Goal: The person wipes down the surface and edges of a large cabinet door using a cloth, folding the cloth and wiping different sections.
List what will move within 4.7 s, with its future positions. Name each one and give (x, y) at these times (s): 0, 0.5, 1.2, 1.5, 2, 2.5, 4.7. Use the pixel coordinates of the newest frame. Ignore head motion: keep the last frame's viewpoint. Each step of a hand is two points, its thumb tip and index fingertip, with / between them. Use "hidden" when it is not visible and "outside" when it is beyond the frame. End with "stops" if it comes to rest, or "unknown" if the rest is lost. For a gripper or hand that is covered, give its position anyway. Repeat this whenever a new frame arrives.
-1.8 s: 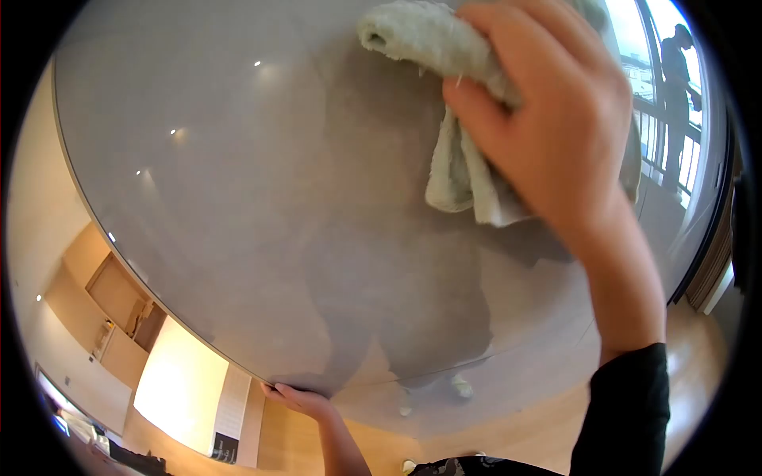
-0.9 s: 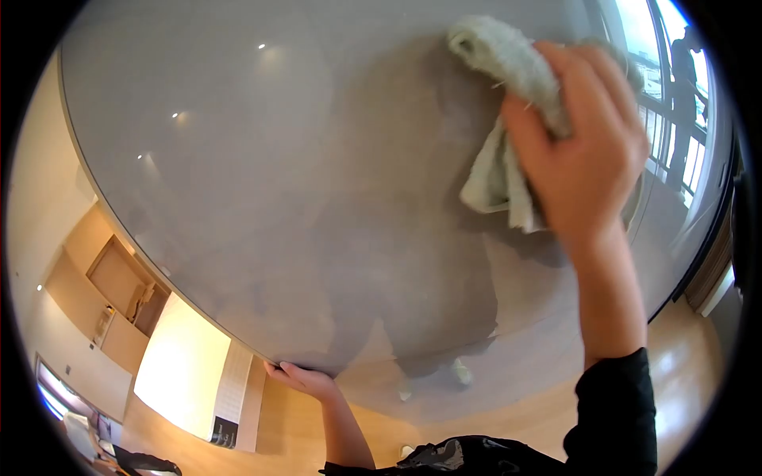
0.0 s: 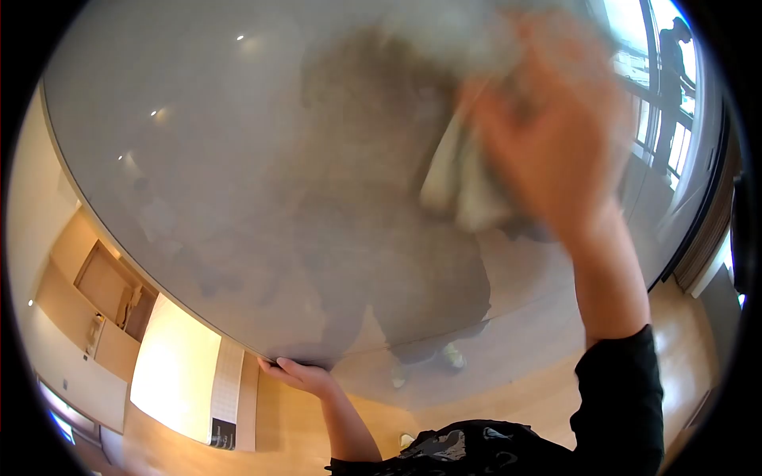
pale green cleaning cloth: (474, 83) (412, 145) (493, 80) (497, 62) (408, 138) (450, 112) (572, 264)
left hand: (276, 360)/(260, 352) (274, 358)/(259, 349) (272, 359)/(258, 350) (275, 359)/(260, 350) (272, 358)/(255, 350) (266, 356)/(254, 346) (301, 306)/(271, 297)
right hand: (474, 112)/(464, 75) (456, 173)/(438, 131) (493, 86)/(512, 41) (483, 90)/(483, 42) (452, 130)/(440, 110) (412, 212)/(386, 175) (551, 277)/(580, 254)

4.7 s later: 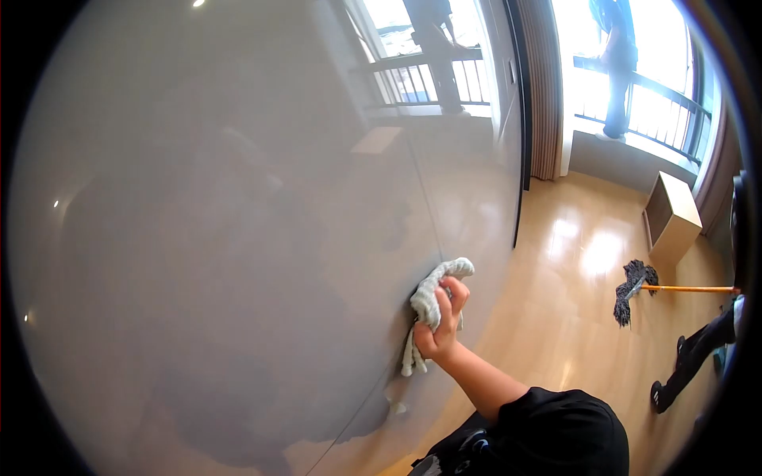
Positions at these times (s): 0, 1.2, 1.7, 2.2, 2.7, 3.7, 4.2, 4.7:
pale green cleaning cloth: (429, 300) (443, 205) (331, 144) (277, 152) (392, 166) (379, 173) (383, 202) (380, 135)
left hand: (261, 471)/outside (317, 396)/(293, 412) (280, 393)/(258, 407) (254, 400)/(234, 411) (324, 387)/(302, 401) (308, 393)/(284, 406) (312, 388)/(287, 403) (320, 390)/(297, 405)
right hand: (418, 320)/(429, 289) (437, 206)/(442, 196) (336, 148)/(331, 132) (282, 158)/(273, 142) (394, 153)/(395, 137) (382, 178)/(382, 158) (387, 202)/(386, 188) (378, 138)/(385, 120)

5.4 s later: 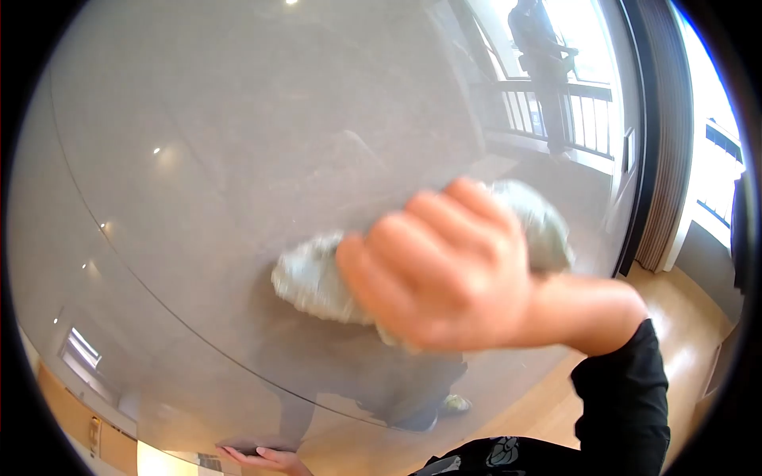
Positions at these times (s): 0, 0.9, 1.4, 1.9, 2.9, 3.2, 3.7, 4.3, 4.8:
pale green cleaning cloth: (345, 280) (360, 123) (354, 111) (392, 105) (484, 295) (520, 303) (513, 71) (476, 27) (489, 32)
right hand: (413, 251)/(384, 229) (321, 33)/(360, 6) (305, 41)/(323, 0) (382, 62)/(384, 12) (505, 281)/(512, 277) (533, 291)/(537, 283) (507, 51)/(516, 1) (471, 38)/outside (488, 51)/(491, 1)

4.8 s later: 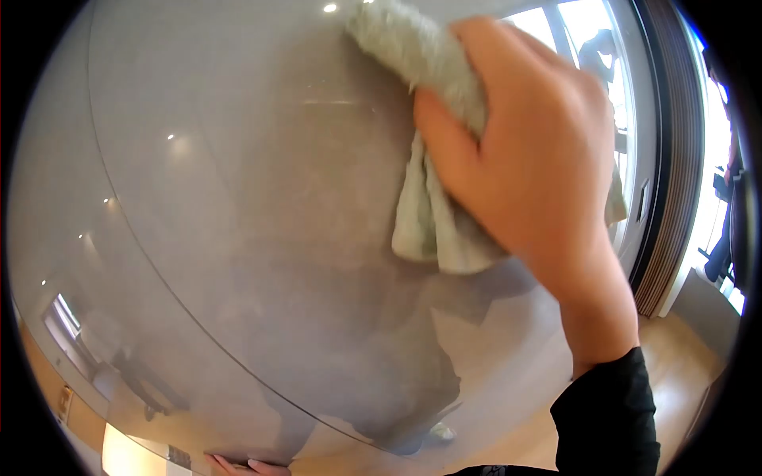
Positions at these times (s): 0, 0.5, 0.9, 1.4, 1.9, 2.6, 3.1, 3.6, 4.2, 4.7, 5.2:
pale green cleaning cloth: (446, 107) (456, 188) (448, 184) (522, 349) (563, 421) (575, 407) (586, 404) (589, 403) (534, 376) (562, 286) (604, 207)
left hand: (249, 460)/(215, 452) (274, 464)/(237, 461) (262, 467)/(225, 462) (273, 468)/(238, 465) (279, 460)/(250, 458) (525, 438)/(525, 431) (578, 404)/(588, 389) (565, 422)/(586, 388) (547, 348)/(491, 348) (561, 277)/(556, 276) (607, 216)/(607, 200)
right hand: (445, 127)/(452, 72) (466, 197)/(501, 183) (409, 84)/(461, 71) (517, 343)/(534, 329) (596, 403)/(587, 399) (607, 402)/(593, 392) (617, 386)/(610, 366) (626, 380)/(621, 357) (603, 343)/(597, 339) (619, 298)/(614, 297) (615, 288)/(612, 292)

